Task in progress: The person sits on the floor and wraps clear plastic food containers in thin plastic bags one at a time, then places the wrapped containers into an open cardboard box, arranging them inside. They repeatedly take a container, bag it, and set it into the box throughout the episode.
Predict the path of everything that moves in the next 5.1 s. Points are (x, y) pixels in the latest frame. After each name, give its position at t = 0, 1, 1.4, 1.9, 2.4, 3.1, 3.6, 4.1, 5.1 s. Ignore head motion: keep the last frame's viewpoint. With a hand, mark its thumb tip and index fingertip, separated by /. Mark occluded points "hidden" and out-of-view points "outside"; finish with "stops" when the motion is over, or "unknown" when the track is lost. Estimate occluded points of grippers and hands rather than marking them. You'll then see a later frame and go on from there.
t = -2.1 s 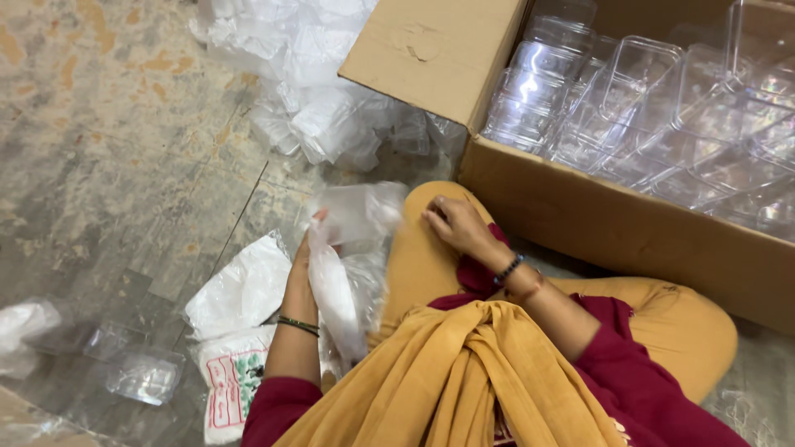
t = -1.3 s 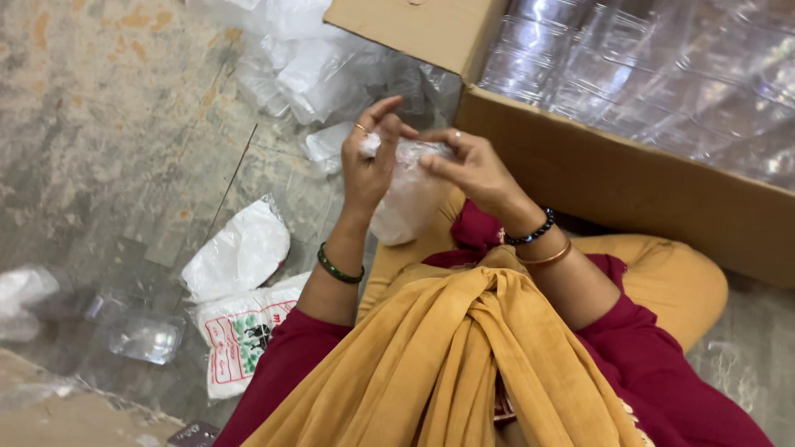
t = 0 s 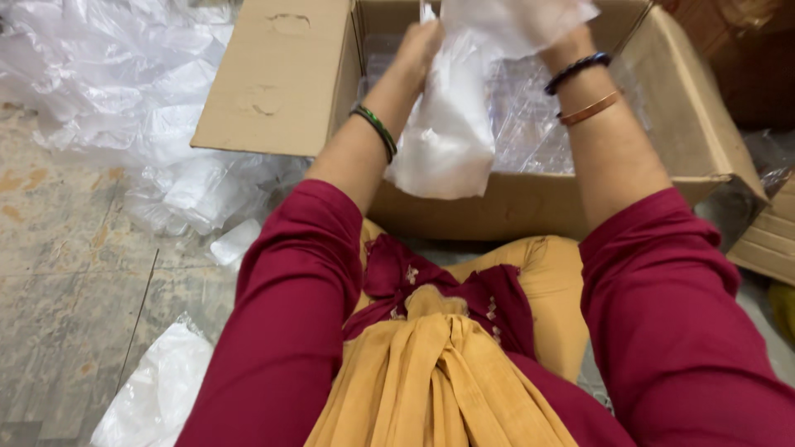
bunch of thin plastic bags: (447, 130) (330, 324) (295, 381) (274, 299) (305, 253) (381, 241) (390, 271) (492, 119) (300, 388)
clear plastic container: (515, 22) (336, 263) (376, 299) (235, 234) (215, 234) stops
clear plastic container: hidden (489, 83) (489, 83) (489, 83) (489, 83) (489, 83) (489, 83) (572, 36) (362, 300)
left hand: (453, 7)/(467, 18) (299, 250)/(312, 242) (318, 294)/(341, 295) (231, 228)/(226, 258) (226, 212)/(231, 184) (376, 203)/(363, 198) (391, 209)/(401, 216) (524, 7)/(527, 20) (322, 283)/(340, 291)
right hand: (511, 18)/(520, 8) (356, 256)/(358, 259) (338, 257)/(347, 258) (345, 258)/(348, 254) (320, 248)/(318, 240) (398, 198)/(394, 194) (434, 201)/(432, 211) (598, 23)/(602, 16) (341, 249)/(348, 253)

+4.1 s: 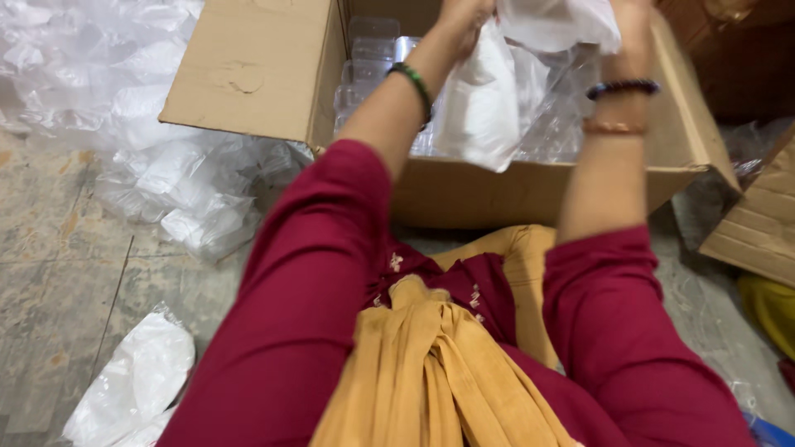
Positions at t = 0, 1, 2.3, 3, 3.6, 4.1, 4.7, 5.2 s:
bunch of thin plastic bags: (478, 106) (283, 378) (299, 231) (348, 250) (350, 265) (372, 120) (279, 291) (260, 353)
clear plastic container: (559, 22) (346, 289) (172, 192) stops
clear plastic container: (520, 70) (520, 70) (520, 70) (520, 70) (520, 70) (520, 70) (299, 211) (304, 269)
left hand: outside/(515, 3) (306, 272)/(324, 280) (267, 192)/(277, 188) (352, 197)/(345, 190) (353, 202)/(363, 210) (382, 20)/(394, 27) (251, 213)/(286, 207) (252, 259)/(282, 266)
right hand: (586, 10)/(590, 3) (325, 237)/(333, 241) (322, 198)/(322, 199) (371, 195)/(369, 191) (395, 187)/(393, 195) (447, 51)/(457, 50) (336, 193)/(326, 207) (310, 229)/(316, 231)

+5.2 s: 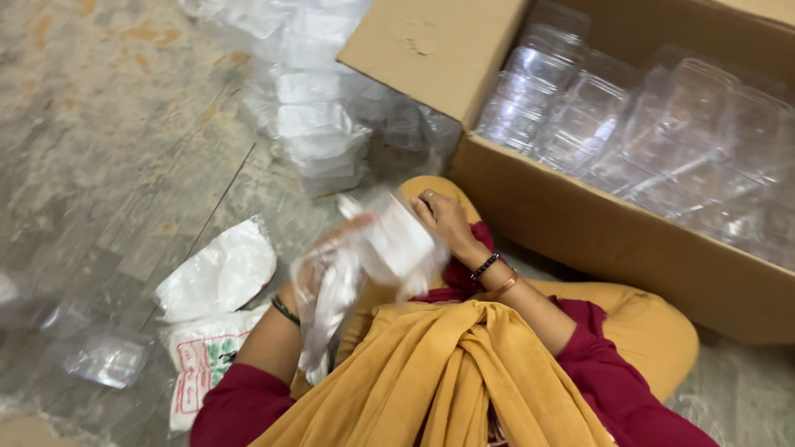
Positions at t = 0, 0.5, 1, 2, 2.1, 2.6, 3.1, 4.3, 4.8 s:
bunch of thin plastic bags: (329, 298) (300, 161) (435, 230) (488, 259) (487, 265) (576, 140) (475, 200) (341, 233) (420, 217)
clear plastic container: (400, 241) (306, 80) (307, 74) stops
clear plastic container: (631, 95) (631, 95) (631, 95) (631, 95) (631, 95) (682, 95) (545, 113) (328, 189) (327, 190)
left hand: (354, 210)/(373, 226) (309, 83)/(288, 106) (468, 166)/(463, 154) (549, 195)/(530, 208) (537, 199)/(537, 212) (669, 38)/(673, 42) (520, 105)/(542, 115) (319, 168)/(305, 196) (420, 171)/(419, 148)
right hand: (417, 204)/(420, 207) (415, 212)/(419, 210) (479, 185)/(472, 180) (582, 199)/(568, 206) (583, 203)/(570, 216) (724, 75)/(730, 75) (591, 109)/(584, 125) (413, 224)/(415, 212) (433, 187)/(427, 173)

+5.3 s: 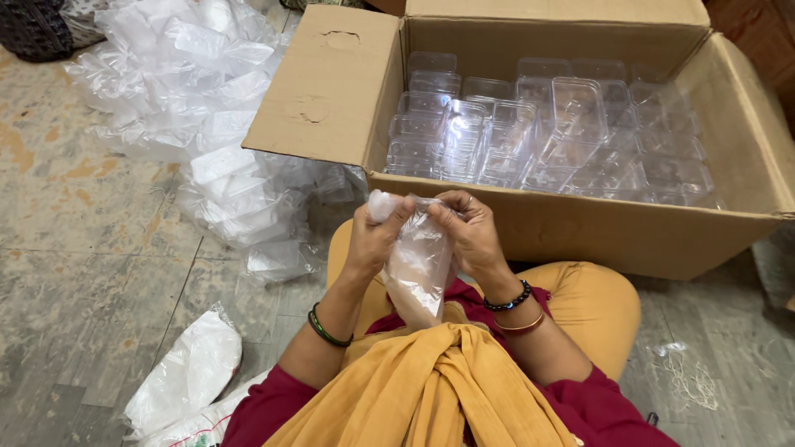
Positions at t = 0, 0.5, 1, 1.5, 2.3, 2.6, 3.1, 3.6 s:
bunch of thin plastic bags: (416, 261) (430, 262) (440, 273) (550, 162) (324, 359) (307, 365) (292, 280) (359, 276)
clear plastic container: (579, 113) (579, 113) (579, 113) (593, 79) (379, 298) (312, 280) (260, 246) (260, 246)
left hand: (411, 203)/(407, 211) (433, 195)/(437, 202) (450, 205)/(462, 216) (569, 59)/(577, 69) (352, 290)/(373, 298) (275, 266)/(300, 263) (256, 233)/(255, 233) (359, 213)/(361, 220)
right hand: (438, 208)/(437, 205) (472, 194)/(473, 195) (502, 201)/(496, 206) (613, 78)/(607, 82) (379, 247)/(383, 252) (350, 260)/(358, 258) (359, 247)/(361, 244) (388, 214)/(387, 220)

